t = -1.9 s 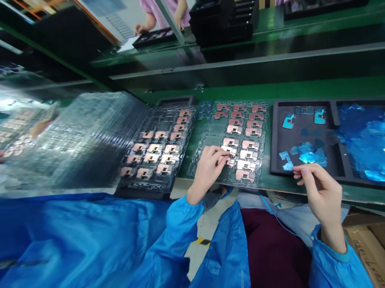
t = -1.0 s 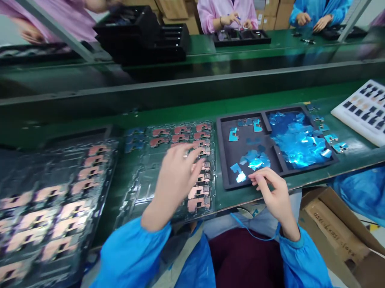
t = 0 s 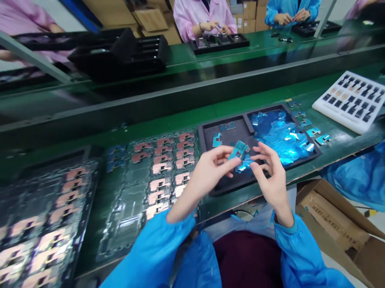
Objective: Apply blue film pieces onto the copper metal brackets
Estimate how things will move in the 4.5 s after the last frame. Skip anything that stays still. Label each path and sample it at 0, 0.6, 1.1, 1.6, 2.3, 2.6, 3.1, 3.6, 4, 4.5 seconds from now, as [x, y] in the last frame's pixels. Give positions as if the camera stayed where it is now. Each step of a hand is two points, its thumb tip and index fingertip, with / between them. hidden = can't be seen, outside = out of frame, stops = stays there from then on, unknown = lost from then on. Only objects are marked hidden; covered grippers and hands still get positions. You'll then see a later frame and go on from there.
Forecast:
copper metal bracket: [239, 151] [222, 182] [221, 194] [211, 198] [202, 198] [194, 194] [184, 193] [195, 188] [145, 209] [138, 233]
blue film piece: hidden hidden hidden [221, 199] [215, 203] [210, 200] [289, 140] hidden hidden hidden
left hand: [243, 158]/[240, 153] [229, 185]/[228, 194] [224, 194]/[223, 187] [223, 201]/[218, 193] [210, 196]/[211, 188] [202, 190]/[206, 183] [200, 187]/[196, 183] [210, 190]/[201, 184] [174, 200]/[169, 193] [148, 223]/[159, 220]
right hand: [252, 165]/[255, 150] [229, 179]/[229, 179] [236, 175]/[228, 179] [228, 189]/[212, 186] [227, 203]/[213, 207] [231, 215]/[217, 221] [289, 146]/[288, 142] [222, 189]/[224, 190] [226, 188]/[223, 197] [233, 182]/[227, 187]

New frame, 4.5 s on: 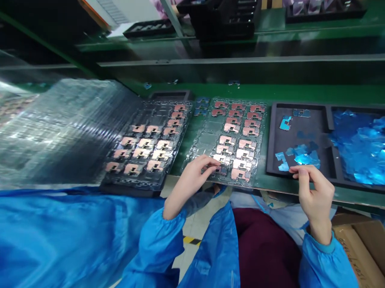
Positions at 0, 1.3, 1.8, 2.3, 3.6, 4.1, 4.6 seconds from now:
copper metal bracket: [286, 123] [317, 157] [315, 177] [316, 182] [318, 178] [315, 173] [310, 169]
blue film piece: hidden hidden hidden hidden [305, 187] [297, 181] [296, 177]
left hand: [217, 166]/[221, 168] [318, 159]/[313, 153] [312, 183]/[308, 178] [310, 185]/[310, 183] [307, 181]/[297, 173] [303, 172]/[293, 166] [296, 166]/[292, 161]
right hand: [302, 171]/[291, 172] [325, 166]/[330, 156] [328, 178]/[317, 176] [323, 181]/[315, 182] [313, 189]/[310, 182] [304, 194]/[296, 187] [300, 200]/[292, 197]

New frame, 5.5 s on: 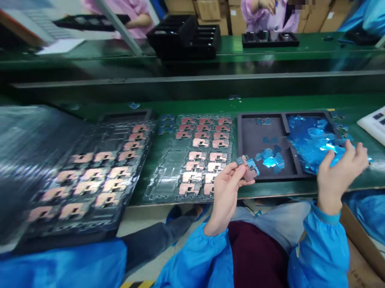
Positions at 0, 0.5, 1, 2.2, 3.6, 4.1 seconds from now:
copper metal bracket: [246, 166] [235, 178] [181, 141] stops
copper metal bracket: [235, 98] [235, 98] [235, 98] [253, 95] [262, 172] [261, 176]
left hand: [249, 165]/[245, 167] [221, 176]/[224, 180] [178, 139]/[181, 140] [256, 99]/[254, 94] [259, 184]/[258, 178] [258, 185]/[259, 178]
right hand: [326, 151]/[340, 142] [247, 181]/[246, 175] [257, 179]/[253, 178] [267, 182]/[259, 183] [269, 171]/[265, 165] [266, 179]/[260, 174]

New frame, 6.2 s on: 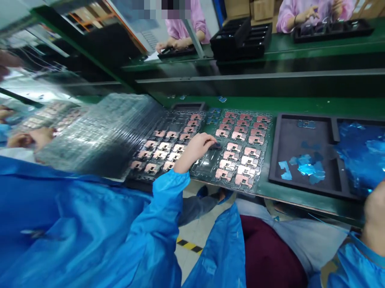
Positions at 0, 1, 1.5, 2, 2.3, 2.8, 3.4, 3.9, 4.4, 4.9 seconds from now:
copper metal bracket: [306, 124] [306, 124] [306, 124] [306, 125] [306, 125] [305, 126] [348, 168] [309, 183] [309, 185] [312, 190]

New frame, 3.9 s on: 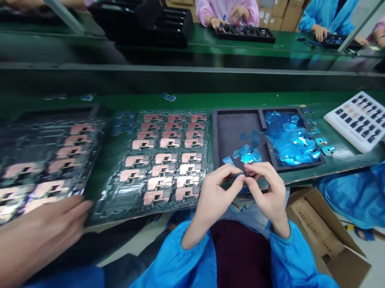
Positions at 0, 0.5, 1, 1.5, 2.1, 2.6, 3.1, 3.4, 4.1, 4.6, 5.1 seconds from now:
copper metal bracket: [242, 174] [246, 175] [250, 178] [247, 178] [245, 177] [236, 176] [220, 163] [223, 171] [231, 173] [224, 176] [122, 175]
blue film piece: hidden hidden hidden hidden [244, 188] [239, 185] [292, 175] [300, 144] hidden hidden hidden
left hand: [243, 175]/[244, 181] [244, 182]/[238, 178] [248, 186]/[247, 180] [246, 185]/[245, 177] [243, 184]/[240, 178] [234, 173]/[235, 169] [217, 165]/[214, 161] [221, 167]/[218, 165] [230, 172]/[222, 174] [224, 175]/[220, 177] [103, 187]/[119, 174]
right hand: [248, 178]/[245, 170] [252, 174]/[250, 174] [256, 176]/[251, 178] [256, 178]/[251, 169] [252, 190]/[242, 182] [246, 200]/[238, 200] [297, 174]/[295, 171] [301, 146]/[301, 142] [231, 177]/[231, 173] [231, 179]/[232, 177] [243, 174]/[233, 169]

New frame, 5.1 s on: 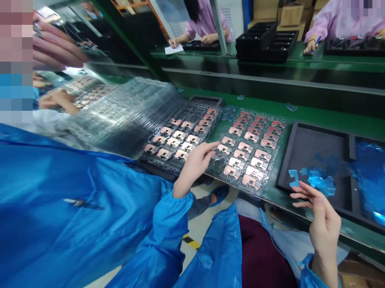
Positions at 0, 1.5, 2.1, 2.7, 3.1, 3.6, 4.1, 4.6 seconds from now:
copper metal bracket: [291, 107] hidden [331, 161] [311, 192] [308, 201] [305, 191] [312, 195] [295, 177]
blue film piece: hidden hidden hidden hidden hidden hidden [299, 208] [292, 190]
right hand: [315, 197]/[301, 185] [368, 244]/[342, 233] [341, 197]/[343, 183] [307, 192]/[305, 187] [307, 191]/[303, 195] [306, 198]/[301, 186] [304, 209]/[299, 198] [308, 218]/[300, 212]

